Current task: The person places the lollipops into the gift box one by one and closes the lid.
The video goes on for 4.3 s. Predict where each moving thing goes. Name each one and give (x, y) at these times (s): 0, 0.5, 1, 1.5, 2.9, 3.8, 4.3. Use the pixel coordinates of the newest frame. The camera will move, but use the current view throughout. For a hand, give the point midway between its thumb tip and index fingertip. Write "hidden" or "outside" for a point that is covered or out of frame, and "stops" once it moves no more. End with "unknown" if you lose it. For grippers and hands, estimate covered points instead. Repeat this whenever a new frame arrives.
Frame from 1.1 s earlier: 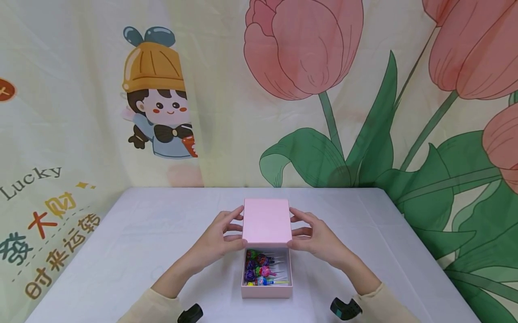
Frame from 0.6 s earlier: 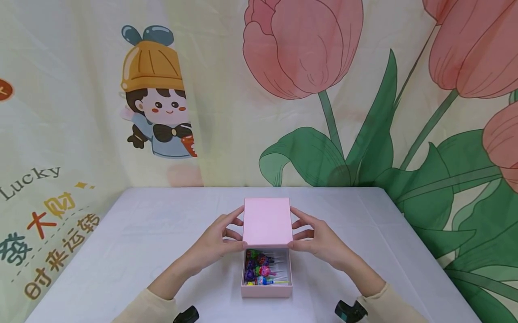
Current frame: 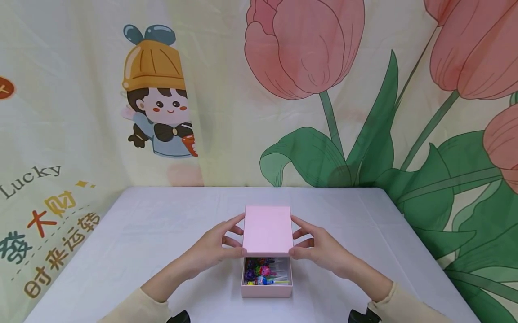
pink gift box lid: (268, 231) (269, 240) (268, 248) (267, 253) (268, 260) stops
left hand: (234, 229) (234, 238) (232, 246) (231, 251) (233, 258) stops
right hand: (276, 231) (278, 241) (277, 249) (276, 253) (275, 259) stops

